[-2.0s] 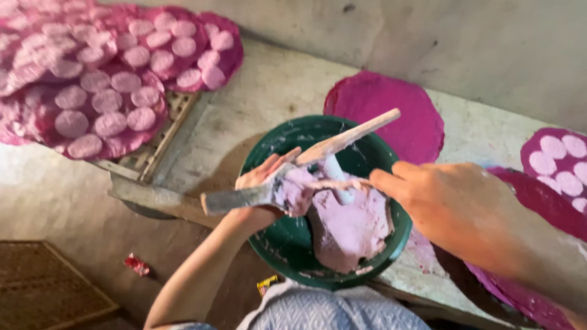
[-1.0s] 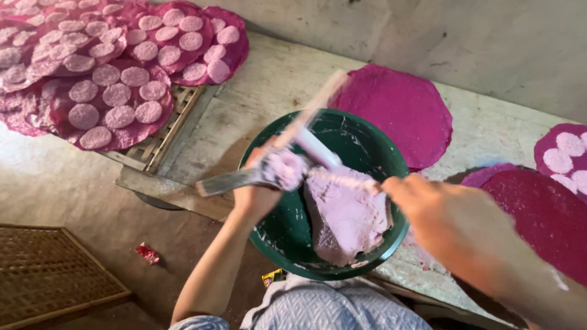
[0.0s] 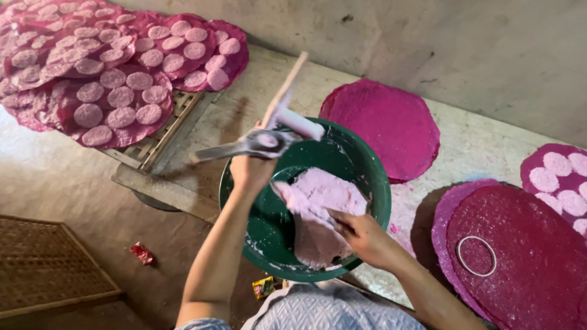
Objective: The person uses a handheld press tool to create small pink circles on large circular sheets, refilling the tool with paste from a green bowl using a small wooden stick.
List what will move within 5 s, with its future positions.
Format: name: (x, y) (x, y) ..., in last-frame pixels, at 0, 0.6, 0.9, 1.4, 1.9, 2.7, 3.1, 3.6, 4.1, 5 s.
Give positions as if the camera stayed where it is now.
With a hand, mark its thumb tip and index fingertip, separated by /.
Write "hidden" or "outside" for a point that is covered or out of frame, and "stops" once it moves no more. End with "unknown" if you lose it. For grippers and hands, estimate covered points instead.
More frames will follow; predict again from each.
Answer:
wooden hand press with brass barrel: (271, 136) (370, 229) (384, 279) (576, 273) (569, 267) (535, 255) (525, 240) (535, 246) (550, 249) outside
small wooden stick: (312, 209) (324, 220) (330, 226) stops
thin white ring: (477, 256) (477, 256) (477, 256) (477, 256) (477, 256) (477, 256) (477, 256) (477, 256) (477, 256) (501, 232)
left hand: (275, 158)/(262, 131) (352, 260)/(362, 233) (380, 291)/(391, 261) (567, 304)/outside (504, 211)/(515, 201) (465, 195)/(479, 197) (462, 178)/(478, 184) (472, 183)/(489, 188) (483, 178)/(505, 183) (508, 248)/(503, 206)
right hand: (337, 228)/(331, 214) (453, 220)/(440, 162) (436, 319)/(449, 278) outside/(569, 299) outside/(582, 310) (575, 266)/(578, 306) (561, 260)/(554, 286) (574, 264)/(566, 294) outside/(563, 292) outside

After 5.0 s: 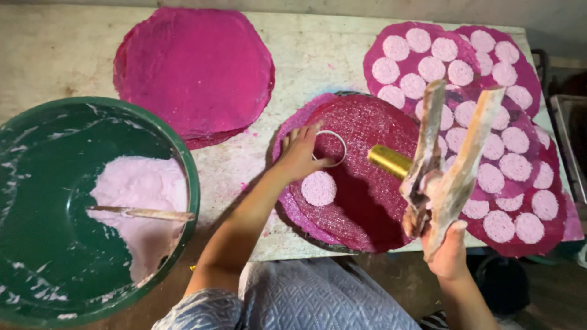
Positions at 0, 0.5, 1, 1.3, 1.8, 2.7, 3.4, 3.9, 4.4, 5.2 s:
wooden hand press with brass barrel: (438, 179) (361, 164) (330, 139) (344, 133) (329, 135) (318, 134) (487, 217) (507, 244) outside outside
small wooden stick: (141, 213) (141, 213) (141, 213) (141, 213) (141, 213) (141, 213) (141, 213) (141, 213) (141, 213) (168, 206)
thin white ring: (328, 148) (327, 154) (327, 154) (327, 154) (327, 154) (327, 154) (328, 164) (368, 154) (344, 132) (344, 132)
left hand: (332, 165)/(321, 121) (281, 92)/(318, 90) (250, 90)/(270, 102) (270, 89)/(286, 101) (257, 83)/(274, 96) (255, 81)/(277, 83) (340, 185)/(320, 142) (422, 205)/(417, 134) outside outside/(13, 279)
right hand: (470, 227)/(424, 192) (395, 167)/(382, 198) (361, 136)/(377, 171) (372, 131)/(389, 159) (359, 138)/(372, 169) (349, 144)/(340, 151) (495, 252)/(455, 232) (494, 270)/(465, 271) outside (45, 234)/(36, 232)

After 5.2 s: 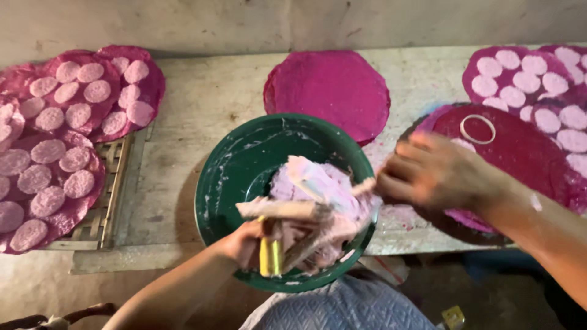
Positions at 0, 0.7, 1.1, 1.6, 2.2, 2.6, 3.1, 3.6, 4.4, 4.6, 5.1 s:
wooden hand press with brass barrel: (284, 225) (214, 193) (214, 196) (217, 195) (219, 193) (219, 188) (215, 187) (217, 188) (217, 187) (215, 189) (220, 184)
small wooden stick: (358, 191) (360, 232) (366, 216) (352, 217) (368, 208) (368, 208) (368, 208) (372, 210) (349, 233) (341, 266) (338, 249)
left hand: (272, 237)/(300, 229) (237, 203)/(221, 181) (240, 211)/(214, 180) (240, 209)/(217, 179) (242, 204)/(223, 179) (241, 200)/(222, 176) (237, 208)/(228, 184) (239, 204)/(219, 177) (237, 197)/(217, 177) (236, 197)/(213, 175) (242, 194)/(223, 175)
right hand: (383, 173)/(380, 171) (399, 231)/(389, 232) (394, 229)/(396, 229) (365, 223)/(367, 219) (331, 248)/(324, 241) (356, 242)/(360, 237) (386, 268)/(372, 247) (403, 227)/(404, 215) (376, 245)/(381, 247) (371, 273)/(374, 273) (374, 254)/(379, 264)

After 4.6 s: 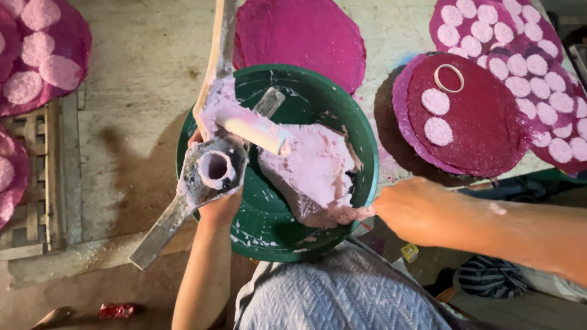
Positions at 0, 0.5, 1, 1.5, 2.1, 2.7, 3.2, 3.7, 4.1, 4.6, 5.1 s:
wooden hand press with brass barrel: (216, 145) (222, 139) (315, 151) (301, 105) (304, 85) (305, 134) (300, 124) (262, 82) (275, 70) (247, 73) (403, 141)
small wooden stick: (362, 213) (367, 196) (357, 158) (357, 95) (328, 133) (371, 157) (362, 147) (300, 135) (300, 129) (328, 136) (323, 150)
left hand: (245, 152)/(211, 128) (251, 148)/(225, 127) (311, 184)/(315, 133) (307, 125)/(307, 84) (303, 111)/(284, 39) (314, 160)/(313, 107) (309, 151)/(310, 96) (275, 103)/(251, 38) (283, 93)/(244, 19) (267, 98)/(248, 57) (361, 182)/(373, 166)
right hand: (399, 215)/(401, 215) (415, 197)/(416, 205) (385, 169)/(376, 161) (401, 144)/(396, 117) (350, 164)/(347, 143) (356, 170)/(346, 155) (340, 157)/(335, 146) (327, 163)/(319, 141) (323, 158)/(314, 139) (358, 158)/(351, 157) (494, 145)/(514, 43)

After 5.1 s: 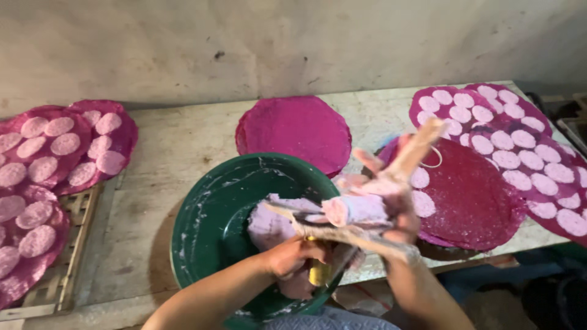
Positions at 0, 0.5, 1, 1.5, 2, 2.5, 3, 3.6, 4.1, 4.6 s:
wooden hand press with brass barrel: (349, 215) (464, 242) (505, 201) (579, 211) (555, 183) (484, 182) (463, 164) (443, 165) (433, 160) (439, 160)
small wooden stick: (311, 227) (308, 240) stops
dark red round sheet on a stack: (456, 192) (456, 192) (456, 192) (434, 212) (449, 195) (453, 192) stops
left hand: (328, 255)/(341, 240) (479, 268)/(484, 252) (486, 202)/(490, 185) (382, 191)/(374, 188) (414, 202)/(405, 182) (429, 148)/(430, 140) (396, 133)/(405, 129) (378, 141)/(387, 140) (378, 125)/(384, 127) (382, 128)/(392, 128)
right hand: (395, 217)/(402, 142) (483, 266)/(514, 224) (544, 250)/(503, 214) (575, 252)/(550, 227) (557, 223)/(525, 202) (536, 200)/(487, 218) (495, 166)/(488, 195) (470, 164)/(483, 194) (460, 168)/(462, 186) (467, 166)/(477, 190)

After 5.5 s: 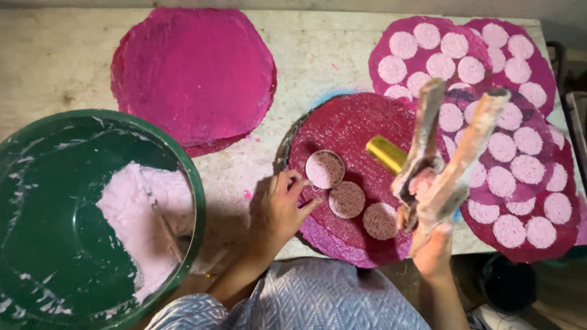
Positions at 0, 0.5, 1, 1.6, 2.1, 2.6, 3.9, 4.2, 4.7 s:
wooden hand press with brass barrel: (431, 183) (445, 199) (457, 215) (447, 215) (445, 208) (371, 149) (339, 114) (355, 120) (355, 116)
thin white ring: (325, 170) (328, 174) (329, 177) (329, 178) (337, 141) hidden (335, 141) stops
left hand: (319, 202)/(309, 185) (321, 195)/(314, 191) (318, 174)/(314, 175) (328, 202)/(329, 145) (335, 153)/(331, 106) (304, 86)/(353, 77) (282, 62)/(297, 77) (298, 72)/(310, 83) (296, 54)/(318, 67)
right hand: (451, 232)/(419, 189) (469, 254)/(427, 215) (476, 270)/(437, 218) (464, 270)/(427, 234) (459, 257)/(423, 223) (407, 166)/(383, 188) (362, 125)/(362, 128) (379, 125)/(382, 136) (382, 123)/(382, 131)

